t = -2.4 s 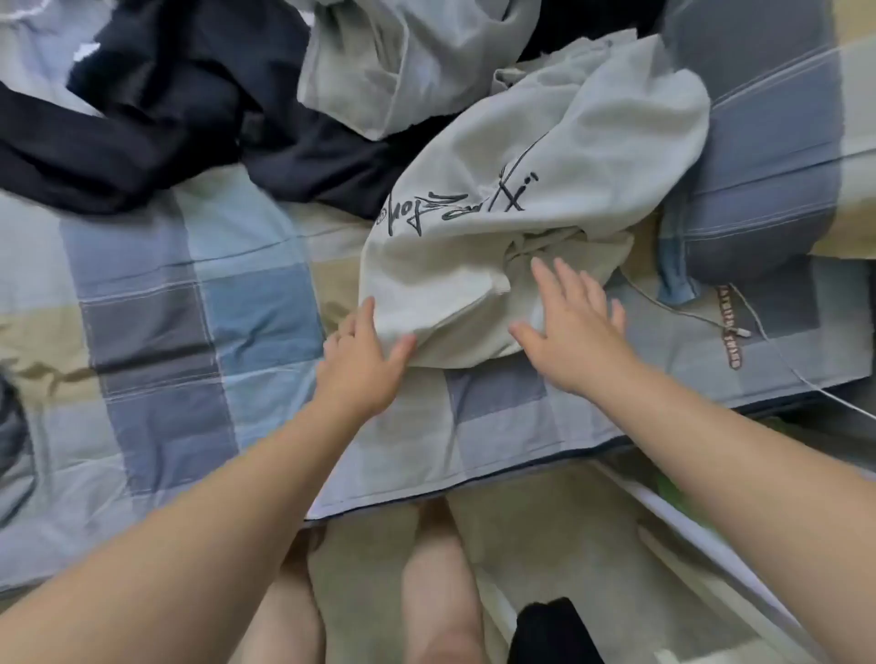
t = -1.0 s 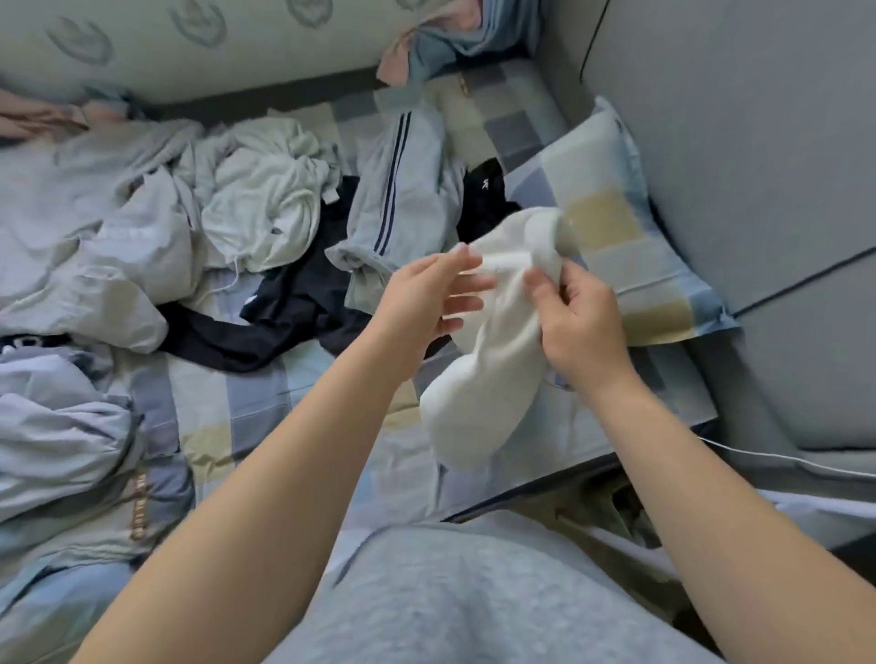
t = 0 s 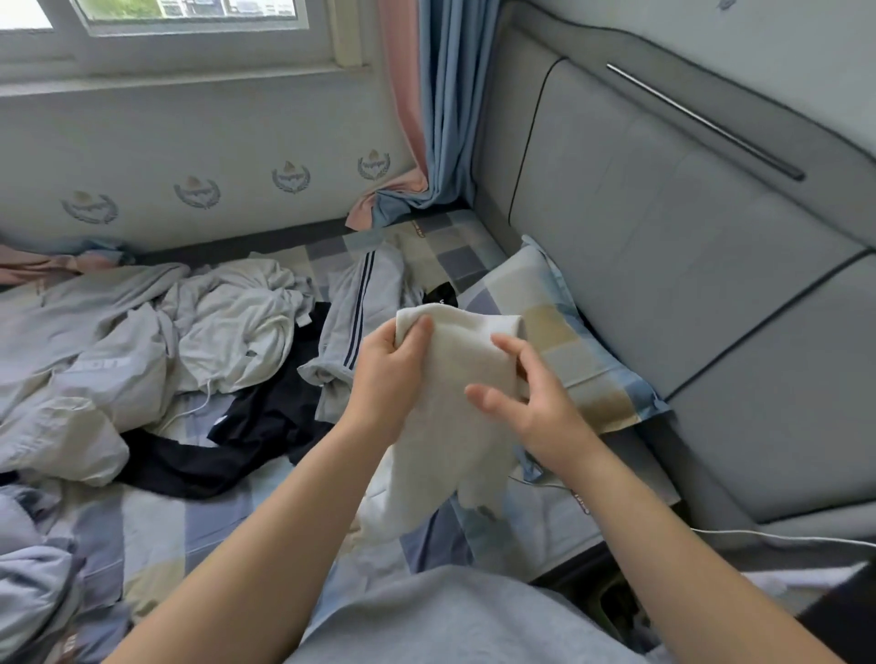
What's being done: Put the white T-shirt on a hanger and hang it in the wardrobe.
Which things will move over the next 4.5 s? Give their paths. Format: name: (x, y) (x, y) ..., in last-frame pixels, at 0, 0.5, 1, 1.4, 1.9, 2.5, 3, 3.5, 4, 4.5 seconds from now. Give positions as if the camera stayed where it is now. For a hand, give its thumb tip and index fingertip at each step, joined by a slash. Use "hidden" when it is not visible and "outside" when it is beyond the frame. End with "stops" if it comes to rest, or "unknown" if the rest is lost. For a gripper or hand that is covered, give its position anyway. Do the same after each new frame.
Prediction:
white T-shirt with black lettering: (445, 418) (462, 411) (515, 393) (486, 401) (414, 456) (468, 430) (430, 485) (494, 436) (472, 442) (430, 488)
left hand: (429, 317)/(445, 328) (440, 335)/(449, 335) (471, 365)/(472, 384) (418, 349)/(397, 383) (462, 381)/(441, 404) (384, 414)/(390, 436) (416, 378)/(427, 379) (487, 443)/(478, 434) (412, 381)/(427, 393) (459, 369)/(469, 382)
right hand: (464, 389)/(489, 335) (502, 344)/(491, 353) (561, 314)/(543, 315) (595, 302)/(593, 309) (460, 407)/(449, 382) (530, 330)/(522, 325) (425, 476)/(442, 455) (504, 349)/(503, 350) (519, 373)/(522, 367) (435, 420)/(434, 403)

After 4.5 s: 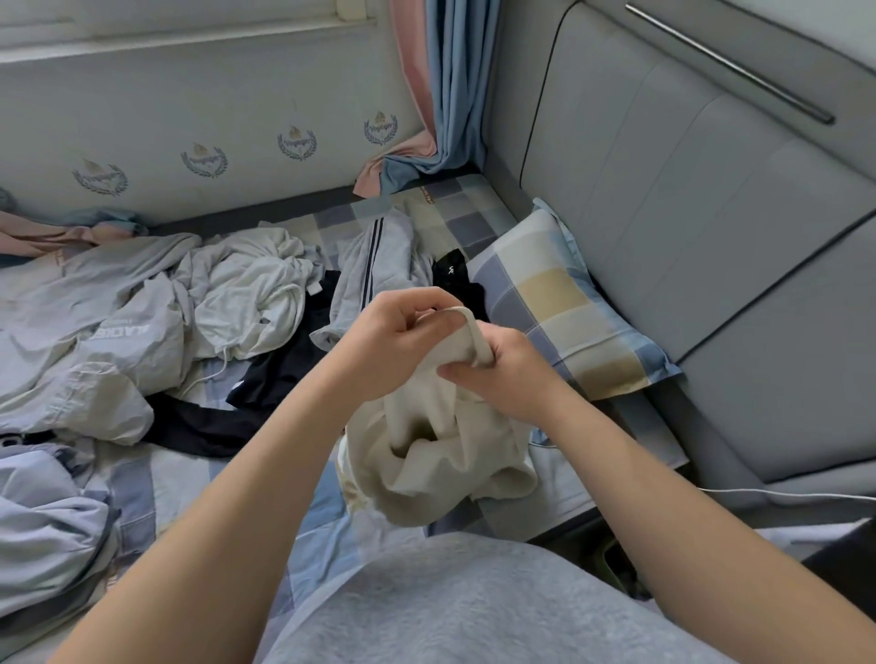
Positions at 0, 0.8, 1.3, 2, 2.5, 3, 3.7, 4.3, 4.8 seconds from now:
white T-shirt with black lettering: (435, 431) (486, 409) (476, 396) (424, 399) (453, 413) (495, 389) (415, 377) (491, 399) (407, 411)
left hand: (461, 312)/(472, 325) (472, 402)/(461, 376) (465, 378)/(474, 382) (422, 277)/(434, 293) (403, 326)/(367, 318) (513, 399)/(495, 392) (390, 279)/(403, 298) (490, 450)/(481, 403) (361, 341)/(375, 347)
right hand: (439, 367)/(439, 351) (494, 326)/(505, 321) (500, 294)/(507, 296) (427, 403)/(437, 362) (519, 352)/(527, 377) (499, 287)/(481, 299) (427, 411)/(435, 398) (497, 320)/(490, 334) (475, 343)/(475, 334)

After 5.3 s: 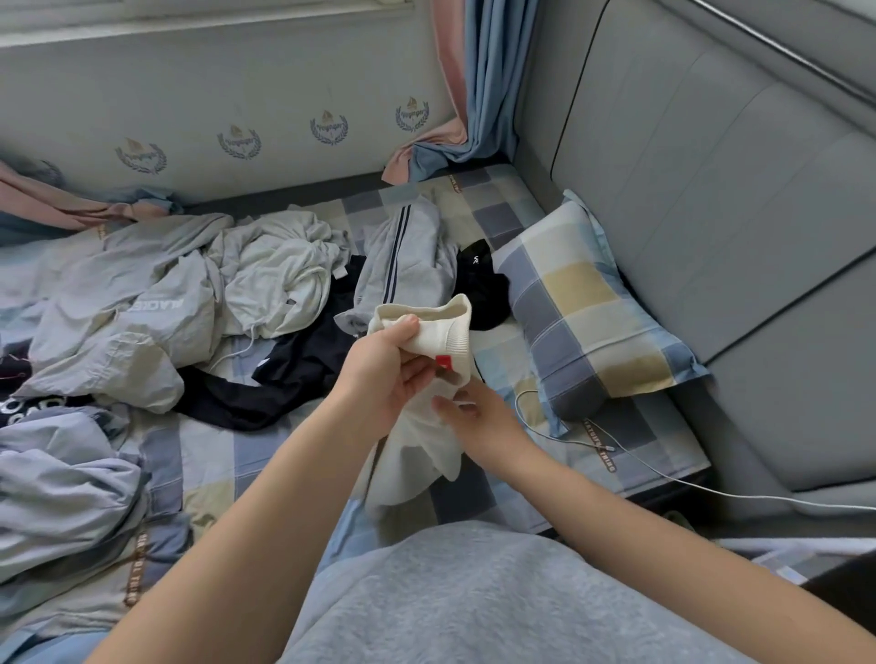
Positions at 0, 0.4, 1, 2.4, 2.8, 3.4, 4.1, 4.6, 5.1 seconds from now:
white T-shirt with black lettering: (424, 411) (448, 412) (490, 434) (263, 595) outside hidden hidden hidden hidden
left hand: (416, 324)/(423, 324) (435, 373)/(435, 393) (484, 397)/(505, 332) (270, 578)/(243, 562) outside unknown
right hand: (432, 397)/(438, 389) (534, 342)/(523, 358) (507, 351)/(500, 366) (346, 620)/(350, 613) outside unknown

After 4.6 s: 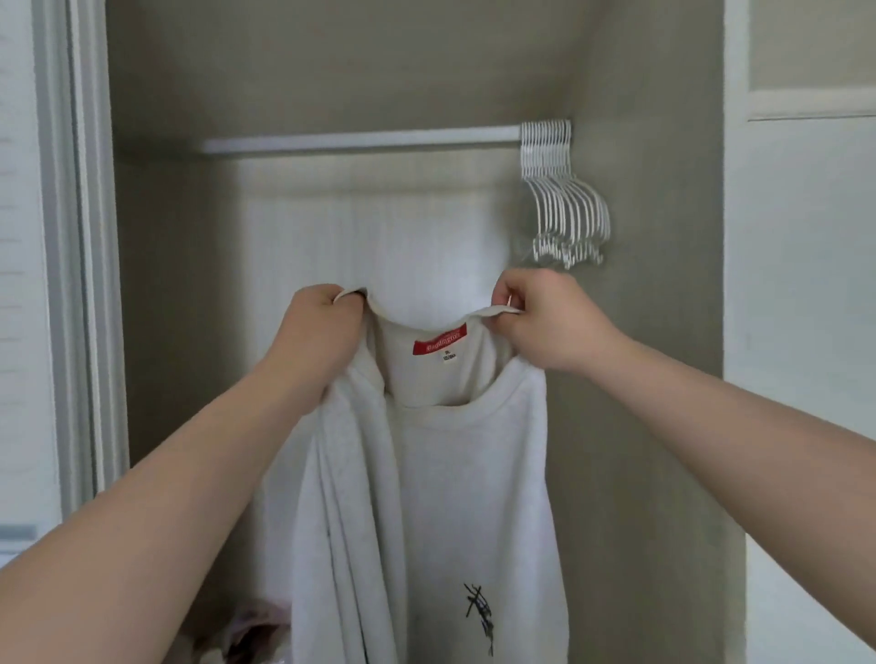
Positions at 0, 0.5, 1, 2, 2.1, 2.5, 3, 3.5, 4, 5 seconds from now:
white T-shirt with black lettering: (431, 493) (417, 348) (400, 338) (342, 340) (329, 343) (173, 401) hidden hidden hidden hidden
white wire hanger: hidden hidden (532, 199) (476, 118) (485, 95) (448, 209) hidden hidden hidden hidden
left hand: (351, 300)/(358, 317) (388, 163)/(391, 175) (383, 171)/(381, 189) (298, 134)/(309, 154) (275, 113)/(294, 128) outside unknown
right hand: (487, 313)/(496, 319) (534, 166)/(529, 159) (557, 161)/(550, 155) (551, 161)/(557, 151) (542, 152)/(558, 146) (455, 93)/(437, 102) unknown

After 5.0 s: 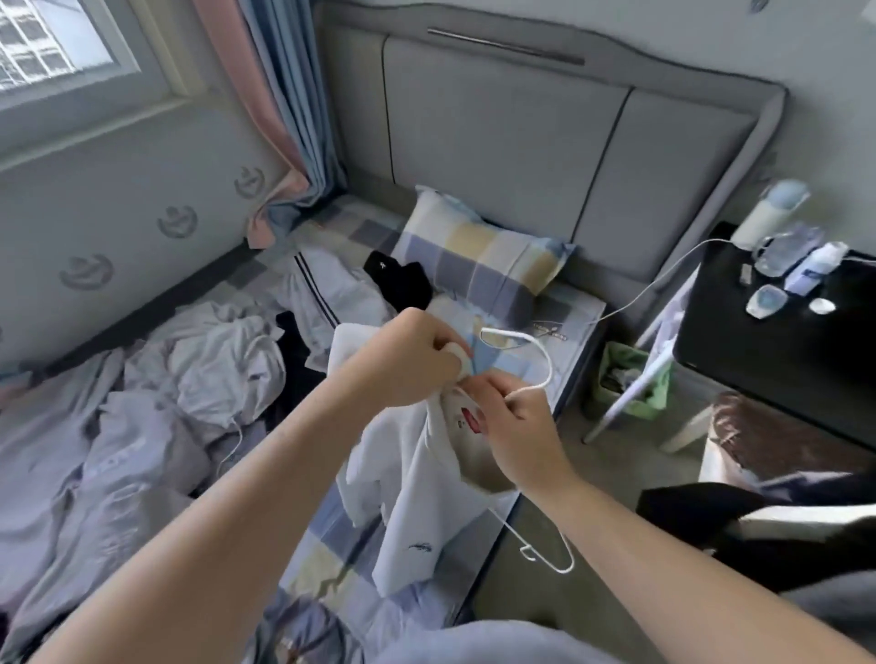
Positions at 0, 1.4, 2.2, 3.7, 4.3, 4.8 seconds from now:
white T-shirt with black lettering: (404, 465) (413, 536) (426, 492) (429, 477) (448, 488) (435, 497)
white wire hanger: (493, 438) (466, 445) (459, 396) (494, 420) (505, 422) (494, 450)
left hand: (449, 352)/(463, 367) (446, 441)/(408, 469) (425, 400)/(386, 431) (337, 380)/(341, 390) (332, 406)/(345, 399) (318, 394)/(345, 391)
right hand: (473, 376)/(465, 409) (514, 411)/(503, 421) (470, 494)/(480, 489) (489, 392)/(490, 421) (512, 399)/(508, 429) (489, 441)/(491, 473)

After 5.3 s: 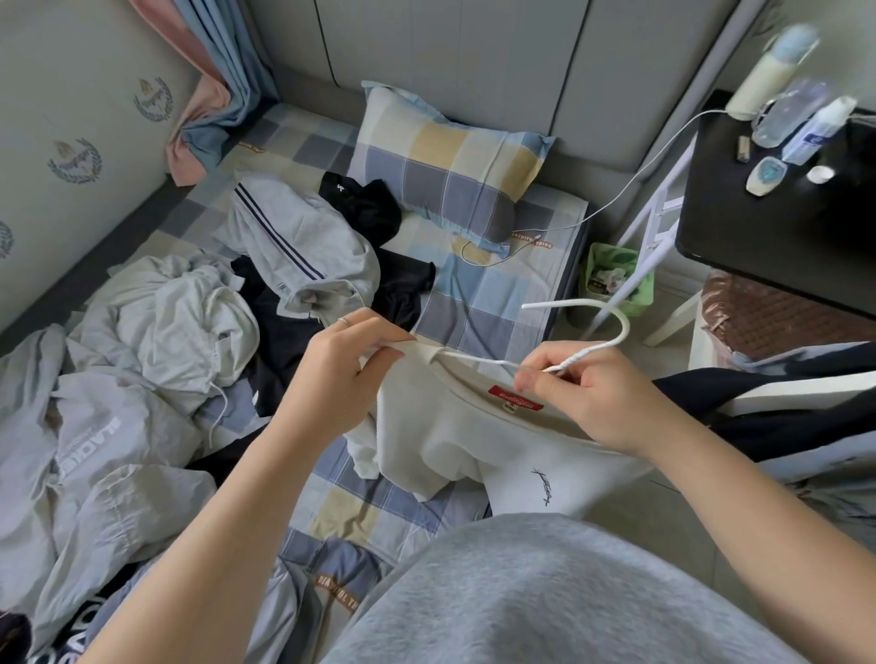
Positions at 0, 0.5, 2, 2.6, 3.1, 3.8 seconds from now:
white T-shirt with black lettering: (472, 438) (466, 425) (710, 517) outside outside outside
white wire hanger: (527, 376) (469, 336) (833, 475) outside hidden hidden
left hand: (391, 348)/(407, 341) (332, 343)/(349, 332) (644, 366)/(669, 364) outside outside outside
right hand: (513, 376)/(516, 393) (594, 407)/(607, 414) outside unknown

